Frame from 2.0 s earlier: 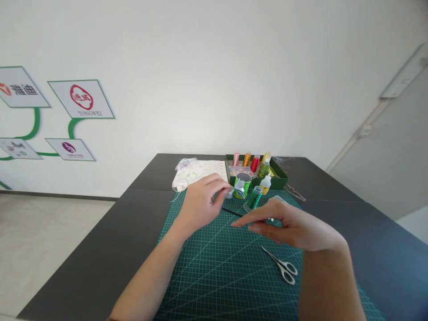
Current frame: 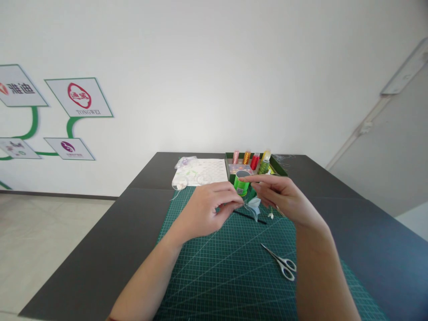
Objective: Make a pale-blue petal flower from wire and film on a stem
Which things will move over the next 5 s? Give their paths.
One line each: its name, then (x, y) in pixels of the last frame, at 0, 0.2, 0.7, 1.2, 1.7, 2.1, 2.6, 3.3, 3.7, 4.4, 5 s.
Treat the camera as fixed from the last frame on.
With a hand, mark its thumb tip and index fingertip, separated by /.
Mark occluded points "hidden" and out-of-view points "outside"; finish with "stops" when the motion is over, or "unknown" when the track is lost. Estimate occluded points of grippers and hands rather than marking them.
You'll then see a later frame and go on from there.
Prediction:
pale-blue petal flower: (253, 207) (249, 200) (237, 182) (228, 168) (215, 159) (226, 166) (228, 168) (234, 174) (236, 180) (252, 204) (242, 187)
left hand: (240, 203)/(245, 209) (235, 196)/(243, 202) (227, 181)/(229, 184) (225, 175)/(225, 179) (214, 169)/(215, 172) (223, 175)/(223, 177) (227, 177)/(226, 179) (227, 179)/(227, 183) (225, 181)/(228, 186) (239, 200)/(244, 207) (229, 188)/(234, 194)
right hand: (253, 184)/(239, 181) (246, 189)/(235, 189) (239, 199)/(226, 194) (248, 199)/(230, 186) (265, 184)/(248, 179) (263, 182)/(258, 174) (237, 187)/(225, 180) (245, 190)/(232, 184) (248, 202)/(234, 199) (265, 186)/(247, 180) (246, 204)/(231, 204)

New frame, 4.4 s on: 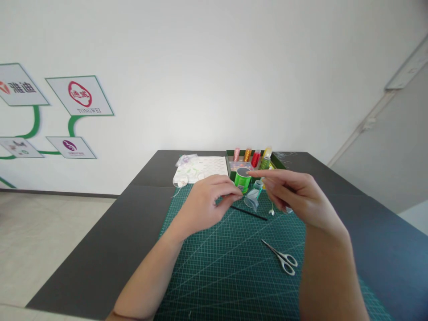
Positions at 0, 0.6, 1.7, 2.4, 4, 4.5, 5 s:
pale-blue petal flower: (252, 198) (242, 181) (254, 201) (243, 177) (197, 146) (197, 146) (130, 136)
left hand: (239, 195)/(244, 201) (230, 182)/(235, 189) (239, 197)/(244, 203) (232, 179)/(235, 182) (199, 157)/(200, 158) (198, 157)/(196, 158) (141, 145)/(141, 153)
right hand: (265, 180)/(248, 175) (246, 198)/(232, 199) (268, 186)/(248, 184) (247, 200)/(230, 192) (269, 184)/(260, 184) (296, 188)/(291, 180) (278, 185)/(275, 179)

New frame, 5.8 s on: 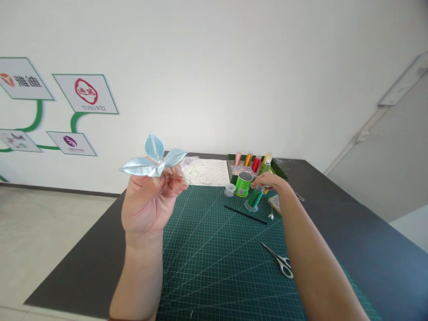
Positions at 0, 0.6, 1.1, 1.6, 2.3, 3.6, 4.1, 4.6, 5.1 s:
pale-blue petal flower: (155, 160) (153, 162) (136, 190) (103, 211) (104, 192) hidden (230, 189) (272, 191) (264, 193)
green thread spool: (255, 198) (255, 198) (255, 198) (305, 187) (362, 208) (380, 199) (301, 190) (303, 182) (295, 165)
left hand: (166, 166)/(167, 172) (164, 172)/(167, 174) (164, 193)/(158, 203) (117, 226)/(103, 224) (111, 203)/(107, 199) unknown
right hand: (252, 184)/(255, 185) (249, 192)/(251, 194) (261, 190)/(260, 180) (320, 183)/(321, 189) (376, 214)/(373, 223) (400, 209)/(390, 210) (305, 201)/(293, 195) (291, 193)/(282, 177) (288, 162)/(273, 161)

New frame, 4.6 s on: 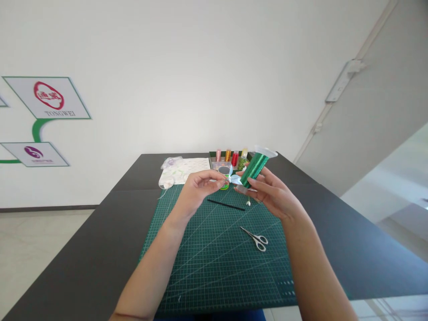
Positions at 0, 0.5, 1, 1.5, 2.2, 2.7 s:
pale-blue petal flower: (233, 178) (226, 181) (216, 189) (230, 200) (205, 194) (203, 198)
green thread spool: (255, 168) (244, 154) (245, 153) (243, 129) (243, 131) (256, 126)
left hand: (228, 183)/(226, 182) (219, 185)/(221, 186) (209, 191)/(213, 191) (222, 199)/(224, 202) (197, 193)/(200, 194) (195, 197)/(198, 197)
right hand: (249, 178)/(244, 166) (242, 153)/(234, 154) (245, 147)/(237, 156) (250, 113)/(235, 123) (240, 117)/(237, 134) (251, 107)/(252, 113)

